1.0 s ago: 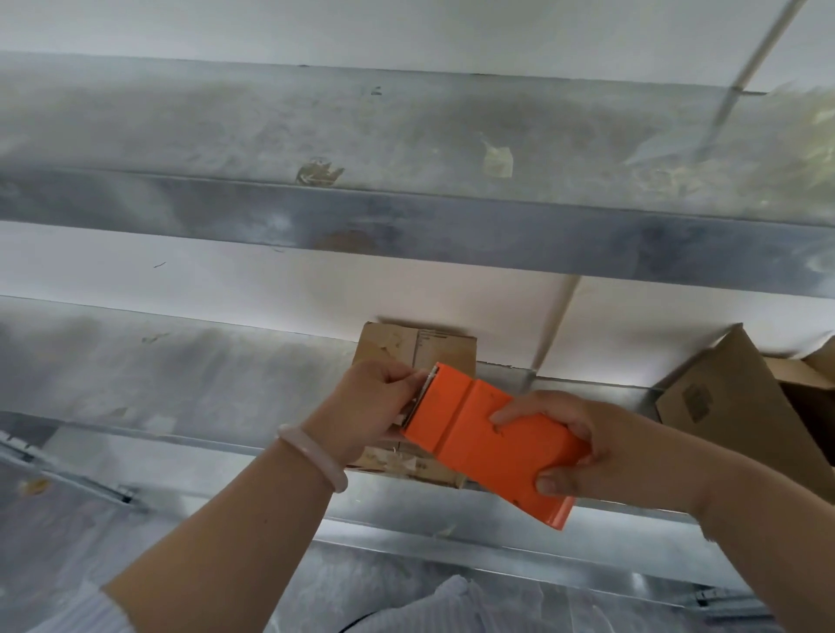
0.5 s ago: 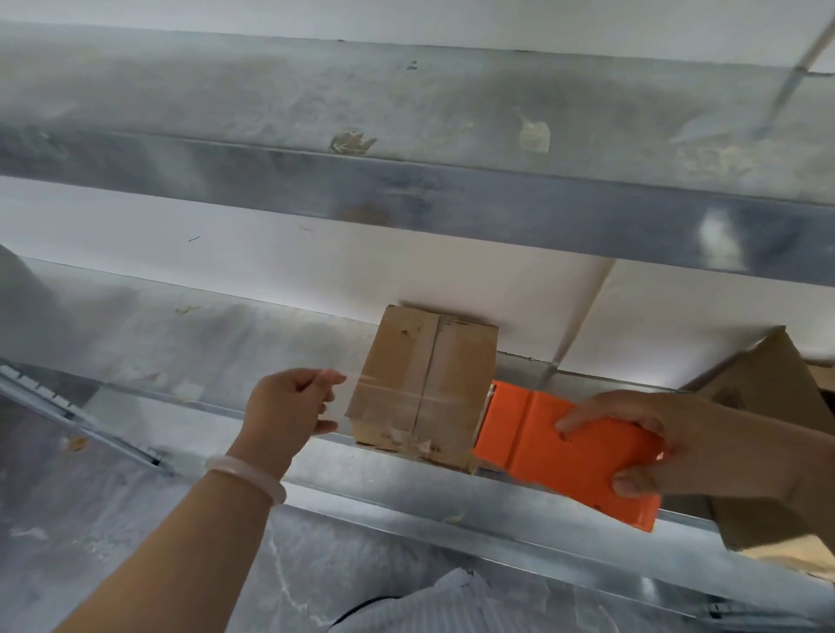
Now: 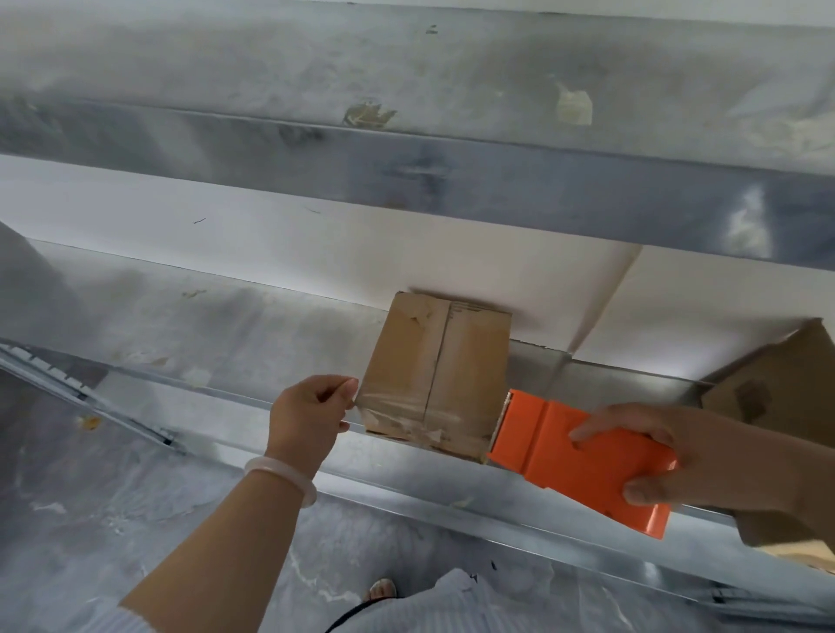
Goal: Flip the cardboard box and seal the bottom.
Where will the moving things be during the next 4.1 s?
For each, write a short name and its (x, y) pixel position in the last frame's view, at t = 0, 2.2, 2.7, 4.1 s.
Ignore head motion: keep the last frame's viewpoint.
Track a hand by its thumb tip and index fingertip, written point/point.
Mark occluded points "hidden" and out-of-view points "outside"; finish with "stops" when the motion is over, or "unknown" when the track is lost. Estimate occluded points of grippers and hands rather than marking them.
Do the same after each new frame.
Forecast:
orange tape dispenser: hidden hidden (551, 489) (621, 536)

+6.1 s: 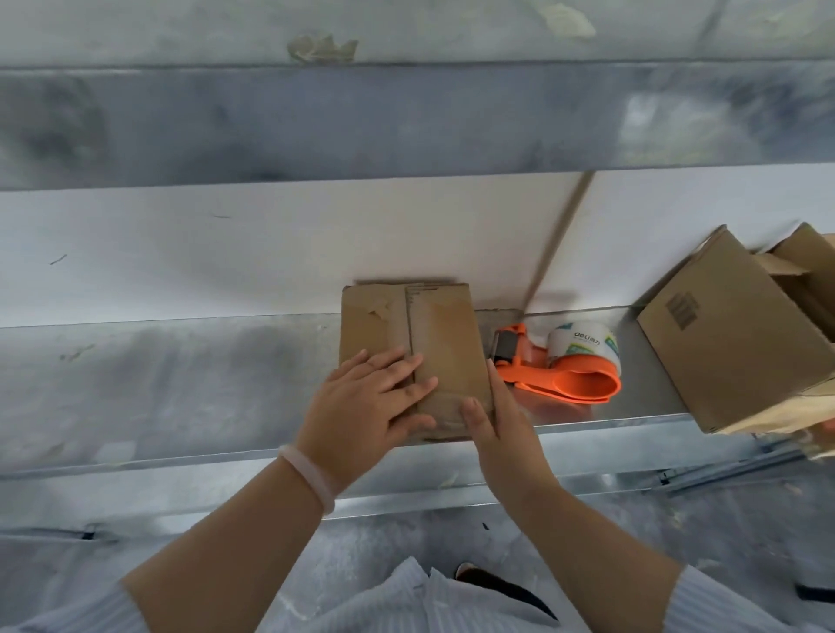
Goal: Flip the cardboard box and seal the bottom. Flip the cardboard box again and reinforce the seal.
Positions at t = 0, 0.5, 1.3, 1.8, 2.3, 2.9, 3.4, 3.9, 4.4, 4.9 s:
small closed cardboard box: (414, 360) (414, 360) (414, 360) (414, 360) (414, 360) (410, 361) (400, 410) (360, 372) (374, 390) (392, 372)
left hand: (430, 412)/(428, 382) (407, 417)/(418, 380) (407, 417)/(410, 392) (376, 417)/(394, 382) (403, 406)/(378, 344) (362, 379)/(342, 337) (314, 356)/(271, 329) (278, 367)/(298, 364) (310, 385)/(289, 339) (365, 429)/(332, 364)
right hand: (463, 394)/(480, 355) (460, 408)/(444, 375) (439, 415)/(431, 388) (468, 411)/(449, 377) (438, 409)/(447, 356) (460, 382)/(481, 340) (475, 395)/(466, 351) (431, 352)/(460, 308) (435, 371)/(446, 319) (451, 412)/(455, 360)

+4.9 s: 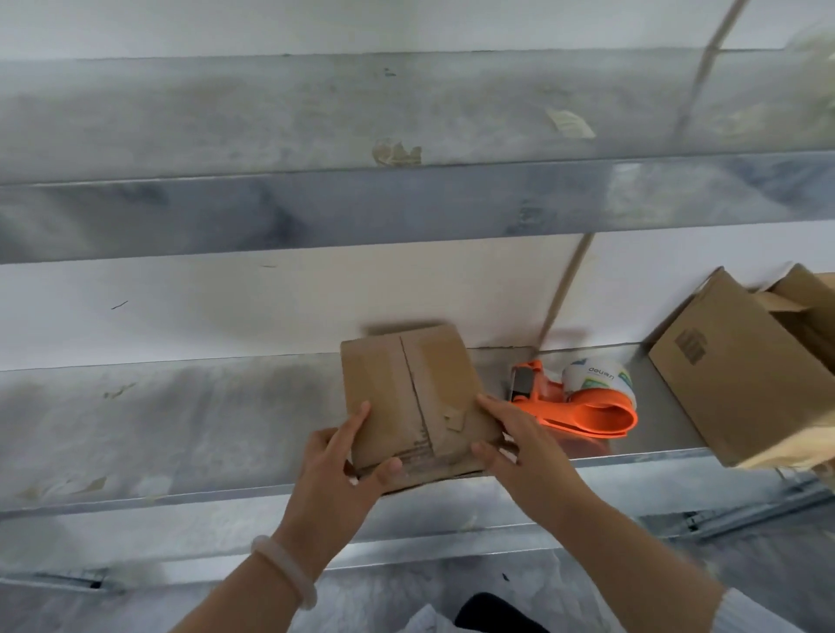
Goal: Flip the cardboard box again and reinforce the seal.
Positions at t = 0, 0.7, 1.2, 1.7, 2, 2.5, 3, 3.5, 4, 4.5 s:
orange tape dispenser: (577, 398) (572, 407) (613, 411) (632, 410) (666, 420) (688, 428) (629, 466) (610, 458) (627, 450) (626, 437)
left hand: (394, 460)/(363, 398) (460, 411)/(444, 364) (633, 412)/(627, 422) (648, 421)/(644, 419) (662, 436)/(671, 430) (565, 370)/(600, 388) (533, 400)/(558, 414) (454, 385)/(466, 391) (373, 406)/(382, 408) (352, 434)/(358, 436)
right hand: (475, 444)/(477, 394) (598, 442)/(610, 401) (627, 477)/(654, 429) (700, 473)/(702, 404) (725, 400)/(663, 420) (774, 473)/(690, 364) (678, 525)/(657, 426) (653, 502)/(611, 410) (669, 483)/(618, 406) (654, 451)/(647, 428)

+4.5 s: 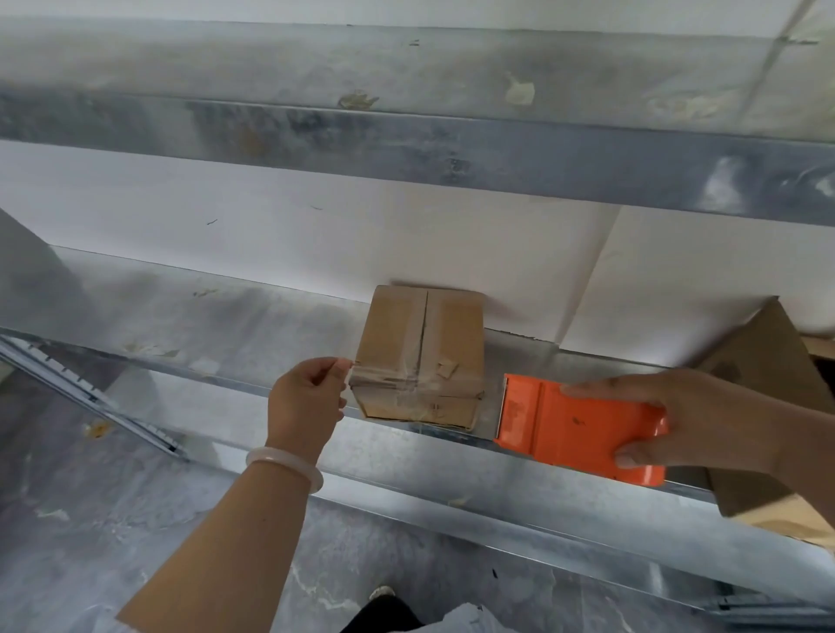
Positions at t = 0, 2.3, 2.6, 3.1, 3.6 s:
orange tape dispenser: (582, 428) (558, 434) (526, 435) (527, 441) (519, 436)
left hand: (343, 359)/(348, 362) (465, 393)/(469, 364) (468, 389)/(472, 362) (472, 390)/(474, 361) (472, 389)/(482, 350)
right hand: (605, 448)/(594, 418) (531, 452)/(505, 402) (502, 432)/(493, 400) (511, 446)/(496, 401) (496, 436)/(487, 405)

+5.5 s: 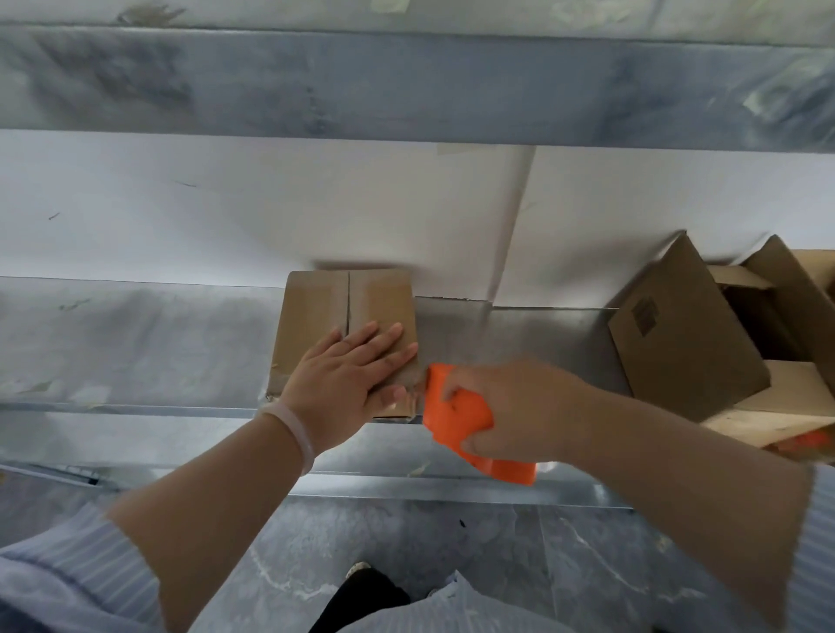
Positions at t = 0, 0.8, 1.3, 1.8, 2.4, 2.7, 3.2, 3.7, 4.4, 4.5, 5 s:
orange tape dispenser: (478, 424) (468, 433) (506, 431) (462, 419) (545, 398) (521, 385) (511, 352) (501, 352) (495, 357) stops
left hand: (400, 382)/(405, 351) (409, 385)/(413, 342) (404, 381)/(407, 352) (396, 388)/(412, 339) (379, 402)/(413, 347) (386, 397)/(406, 352) (387, 400)/(406, 348) (389, 398)/(407, 341) (381, 386)/(392, 337) (382, 383)/(388, 329) (383, 383)/(386, 331)
right hand: (455, 433)/(439, 398) (435, 434)/(426, 393) (480, 456)/(458, 405) (432, 448)/(421, 373) (513, 406)/(532, 357) (500, 398)/(524, 333) (530, 391)/(492, 338) (476, 427)/(471, 362) (406, 375)/(414, 390) (411, 375)/(420, 393) (427, 371)/(423, 359)

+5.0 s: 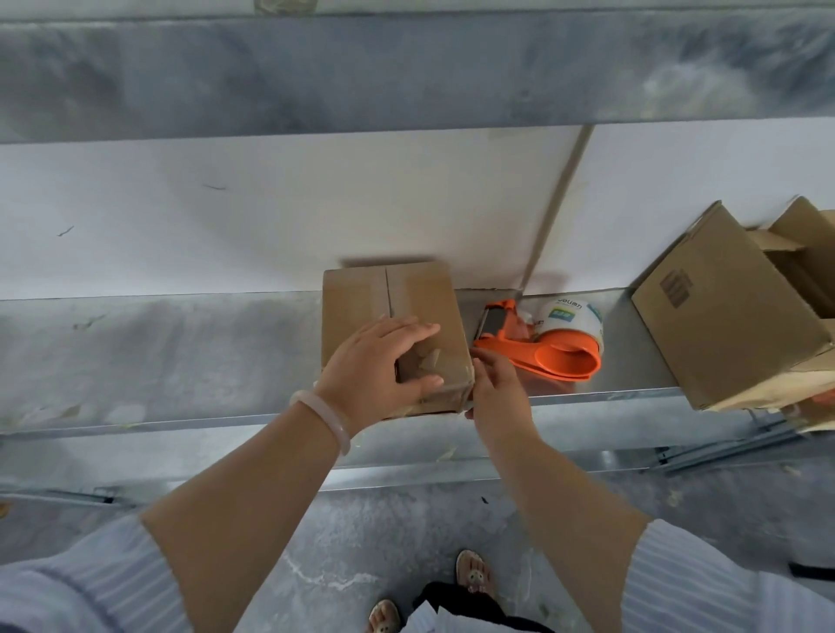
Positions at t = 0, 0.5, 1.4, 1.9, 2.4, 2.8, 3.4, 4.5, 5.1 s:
small closed cardboard box: (395, 339) (395, 339) (395, 339) (395, 339) (395, 339) (395, 339) (375, 383) (378, 363) (380, 365)
left hand: (441, 375)/(435, 323) (366, 360)/(311, 326) (338, 396)/(325, 332) (395, 384)/(395, 367) (351, 389)/(361, 351) (342, 397)/(346, 355) (320, 350)/(312, 310) (349, 357)/(340, 318) (347, 364)/(334, 324)
right hand: (474, 359)/(468, 347) (446, 352)/(462, 322) (439, 384)/(462, 322) (414, 382)/(407, 363) (442, 380)/(418, 353) (453, 383)/(438, 343) (422, 381)/(460, 323) (406, 361)/(411, 306) (400, 374)/(421, 303)

